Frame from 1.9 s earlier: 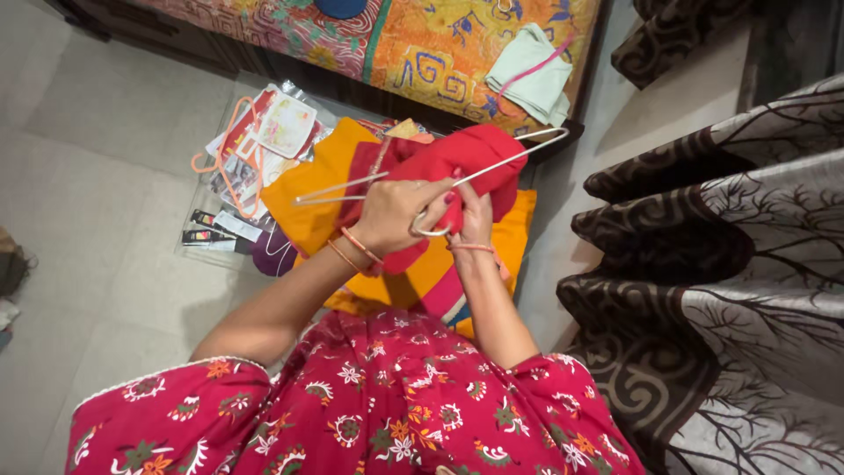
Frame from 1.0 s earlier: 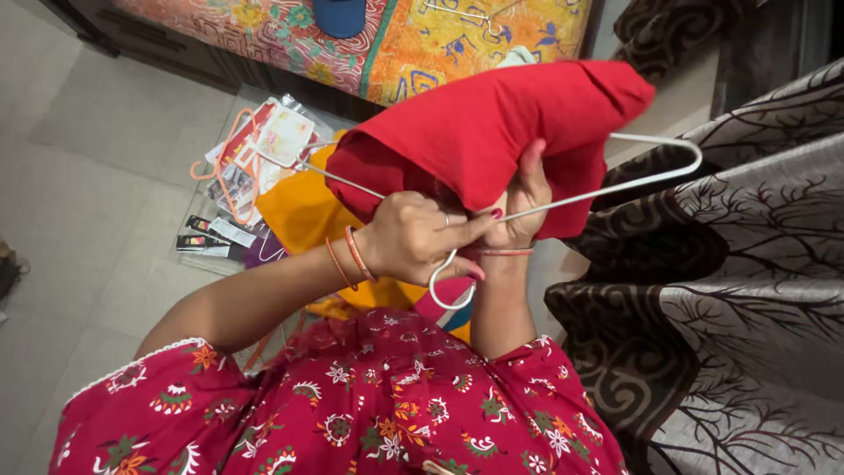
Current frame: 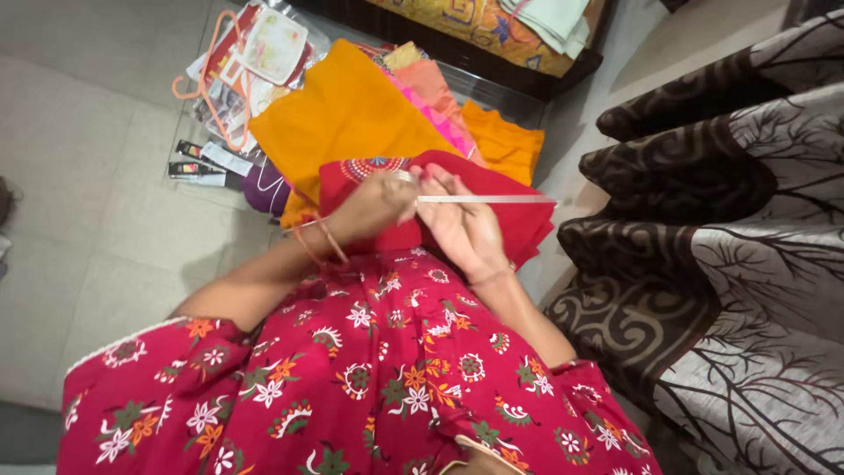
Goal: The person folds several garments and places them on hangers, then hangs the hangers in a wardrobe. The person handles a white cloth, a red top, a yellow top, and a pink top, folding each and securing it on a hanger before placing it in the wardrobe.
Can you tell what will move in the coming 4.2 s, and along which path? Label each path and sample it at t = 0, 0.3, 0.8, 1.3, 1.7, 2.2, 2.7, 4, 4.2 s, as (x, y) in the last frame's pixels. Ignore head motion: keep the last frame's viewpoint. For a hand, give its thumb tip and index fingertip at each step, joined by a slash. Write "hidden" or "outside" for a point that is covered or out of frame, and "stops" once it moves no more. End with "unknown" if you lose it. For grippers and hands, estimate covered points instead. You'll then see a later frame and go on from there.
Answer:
red embroidered garment: (442, 205) (429, 204) (440, 221) (437, 201) (428, 228) (416, 210) (410, 166) (408, 201) (399, 191)
silver wire hanger: (429, 199) (415, 182) (431, 196) (423, 214) (418, 225) (415, 228) (417, 196) (390, 159) (381, 154)
left hand: (415, 185)/(411, 206) (407, 153)/(424, 185) (429, 179)/(444, 195) (440, 216)/(450, 218) (440, 227)/(443, 232) (427, 227)/(435, 231) (435, 192)/(420, 201) (424, 154)/(434, 153) (410, 147)/(414, 146)
right hand: (458, 178)/(431, 169) (510, 235)/(483, 220) (452, 189)/(448, 169) (447, 172)/(448, 162) (434, 210)/(430, 190) (426, 192)/(427, 171) (446, 148)/(440, 111) (540, 44)/(541, 29) (569, 88)/(568, 83)

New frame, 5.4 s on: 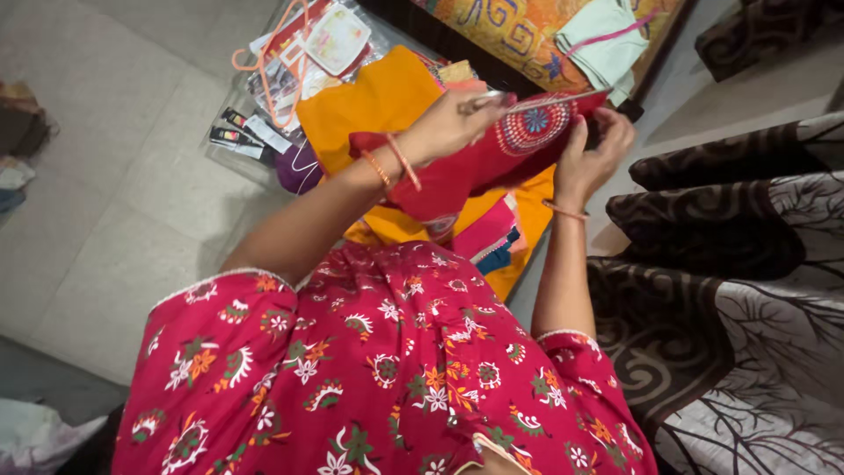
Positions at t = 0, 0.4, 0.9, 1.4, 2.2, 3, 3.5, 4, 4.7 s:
red embroidered garment: (475, 158) (472, 130) (466, 123) (479, 123) (475, 130) (474, 140) (454, 143) (385, 115) (374, 79)
silver wire hanger: (488, 113) (476, 79) (466, 72) (486, 76) (485, 78) (485, 90) (454, 98) (376, 42) (318, 39)
left hand: (503, 110)/(500, 124) (509, 70)/(509, 82) (498, 46)/(492, 68) (514, 54)/(507, 74) (504, 67)/(497, 87) (507, 75)/(500, 88) (485, 88)/(471, 94) outside outside
right hand: (581, 121)/(591, 121) (439, 178)/(475, 138) (416, 189)/(412, 175) (404, 199)/(419, 185) (531, 133)/(533, 124) (569, 106)/(584, 94) (623, 117)/(622, 110) (445, 197)/(434, 178) (420, 99)/(402, 103)

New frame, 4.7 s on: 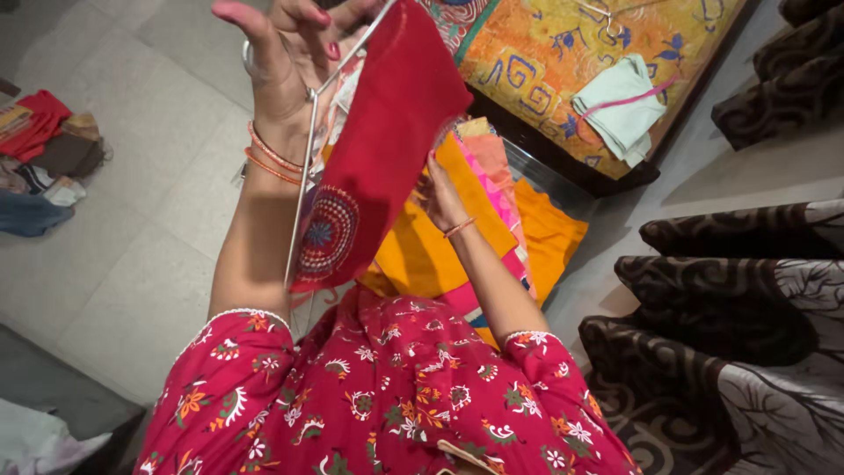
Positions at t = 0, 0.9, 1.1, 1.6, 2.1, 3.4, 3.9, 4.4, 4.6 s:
red embroidered garment: (382, 145) (426, 148) (411, 160) (427, 177) (410, 217) (274, 326) (183, 352) (160, 372) (199, 404)
silver wire hanger: (323, 125) (318, 90) (368, 111) (408, 140) (402, 176) (238, 299) (159, 335) (134, 364) (152, 381)
left hand: (214, 11)/(313, 29) outside/(277, 11) outside/(359, 17) (358, 21)/(423, 60) (373, 79)/(411, 87) (225, 320)/(229, 292) (172, 299)/(177, 286) (88, 385)/(107, 352) (107, 408)/(124, 372)
right hand: (430, 158)/(415, 160) (538, 175)/(529, 162) (496, 172)/(509, 158) (448, 194)/(468, 175) (449, 245)/(442, 207) (321, 253)/(323, 244) (264, 324)/(256, 306) (262, 382)/(223, 363) (279, 354)/(254, 360)

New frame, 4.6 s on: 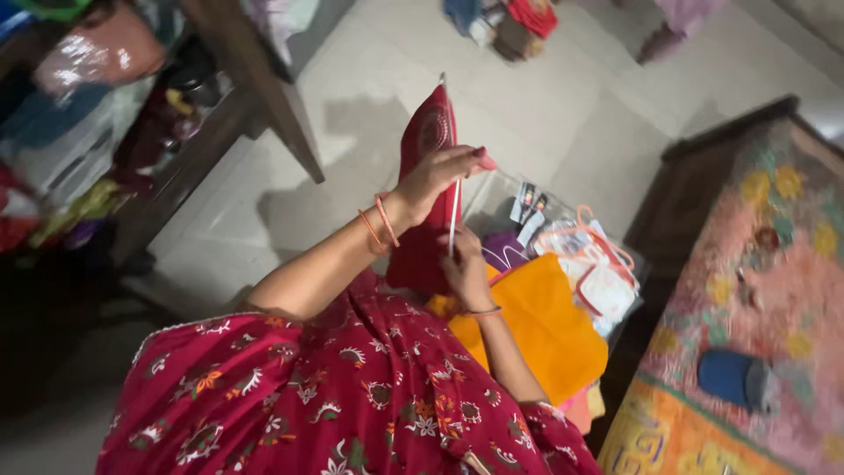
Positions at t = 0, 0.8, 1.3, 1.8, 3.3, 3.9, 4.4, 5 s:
red embroidered garment: (429, 205) (317, 247) (191, 244) (76, 260) outside outside hidden outside
silver wire hanger: (456, 172) (302, 213) (118, 190) outside hidden hidden hidden hidden
left hand: (474, 160)/(490, 165) (289, 200)/(320, 184) (45, 161)/(87, 129) outside unknown
right hand: (446, 258)/(444, 238) (404, 267)/(395, 255) (276, 250)/(258, 228) (116, 218)/(83, 211) unknown

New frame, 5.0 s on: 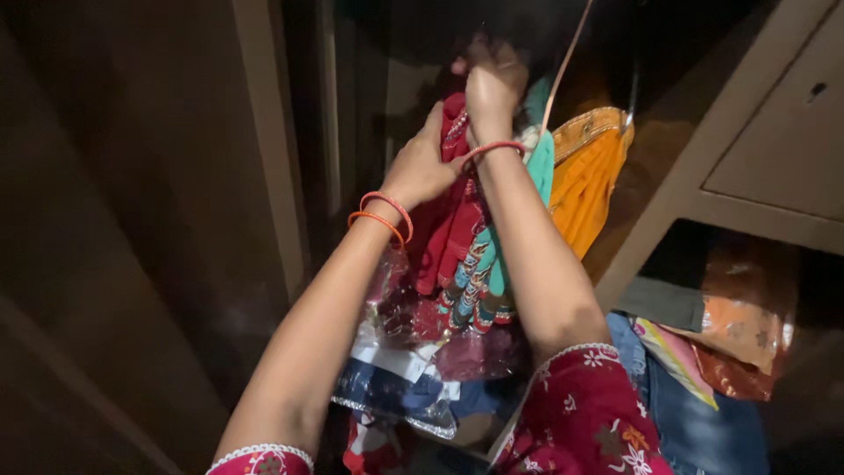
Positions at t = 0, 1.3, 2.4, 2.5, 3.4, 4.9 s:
red embroidered garment: (448, 211) (429, 218) hidden hidden hidden hidden
left hand: (468, 160)/(433, 100) (369, 407)/(336, 371) outside outside outside unknown
right hand: (478, 43)/(471, 47) (364, 407)/(344, 366) outside outside outside unknown

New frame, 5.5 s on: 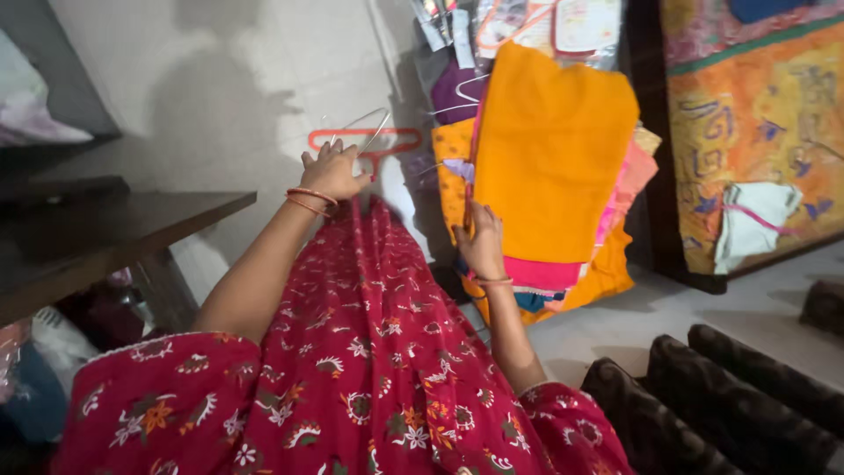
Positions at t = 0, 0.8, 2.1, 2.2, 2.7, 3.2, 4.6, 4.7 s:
silver wire hanger: (363, 132) (363, 132) (346, 145) (348, 142) (359, 107) (384, 87) (484, 221) (488, 221)
orange-red plastic hanger: (367, 144) (367, 144) (365, 136) (364, 129) (381, 109) (377, 98) stops
left hand: (369, 181)/(355, 147) (338, 160)/(329, 157) (315, 158)/(299, 150) (308, 150)/(288, 141) (319, 121)/(321, 121) (331, 131)/(336, 129) (459, 168)/(469, 187) (468, 176)/(473, 191)
right hand: (456, 228)/(471, 202) (386, 181)/(393, 172) (367, 146)/(367, 150) (371, 144)/(370, 147) (381, 123)/(379, 119) (389, 152)/(389, 145) (444, 264)/(445, 253) (445, 269)/(448, 259)

